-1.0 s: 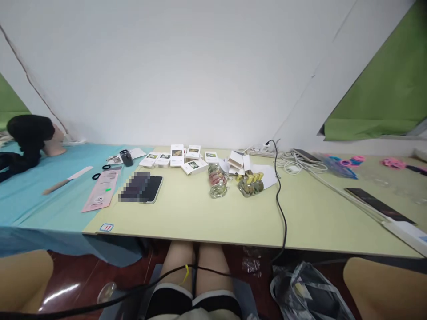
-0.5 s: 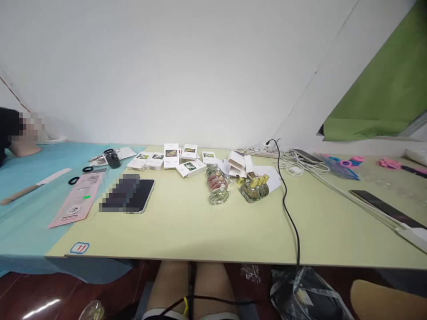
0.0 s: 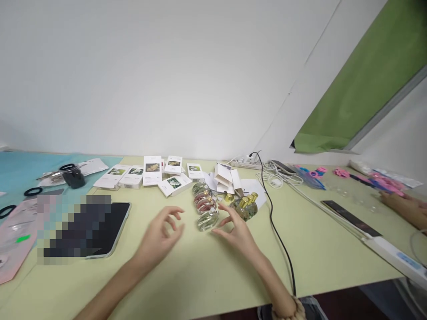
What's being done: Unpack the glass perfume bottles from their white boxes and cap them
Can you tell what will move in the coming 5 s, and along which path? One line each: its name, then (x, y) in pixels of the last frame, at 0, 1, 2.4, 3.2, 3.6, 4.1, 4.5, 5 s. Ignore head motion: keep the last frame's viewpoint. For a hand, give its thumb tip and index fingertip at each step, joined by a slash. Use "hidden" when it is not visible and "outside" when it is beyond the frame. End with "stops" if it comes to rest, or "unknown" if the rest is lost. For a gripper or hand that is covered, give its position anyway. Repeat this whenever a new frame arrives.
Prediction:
pale green glass perfume bottle: (207, 221) (192, 223) (194, 222) (237, 219) (229, 205) stops
pink glass perfume bottle: (207, 209) (207, 209) (207, 209) (207, 209) (207, 209) (201, 210) (188, 219) (188, 218)
clear perfume cap: hidden (217, 199) (196, 213) hidden hidden hidden hidden hidden
left hand: (194, 227)/(190, 211) (193, 227)/(190, 221) (197, 226)/(190, 222) (196, 226)/(203, 220) (192, 223)/(200, 220) (197, 219)/(195, 204) (200, 225)/(189, 212) (200, 223)/(191, 208)
right hand: (216, 229)/(220, 203) (224, 202)/(217, 195) (194, 221)/(195, 211) (238, 224)/(238, 208) (230, 208)/(231, 194) (207, 215)/(211, 209) (215, 224)/(216, 221) (222, 223)/(224, 219)

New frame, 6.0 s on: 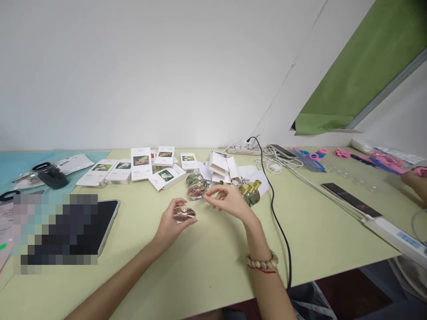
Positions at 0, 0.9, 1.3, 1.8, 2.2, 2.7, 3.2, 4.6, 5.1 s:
left hand: (195, 219)/(187, 205) (199, 224)/(193, 213) (199, 224)/(192, 214) (198, 223)/(192, 211) (198, 223)/(191, 212) (197, 223)/(190, 212) (191, 216)/(184, 207) (197, 225)/(192, 217) (197, 226)/(192, 218)
right hand: (205, 200)/(205, 199) (189, 217)/(185, 210) (189, 218)/(186, 211) (189, 215)/(185, 210) (189, 214)/(186, 208) (188, 212)/(184, 209) (210, 185)/(208, 184) (223, 197)/(217, 187) (220, 197)/(219, 191)

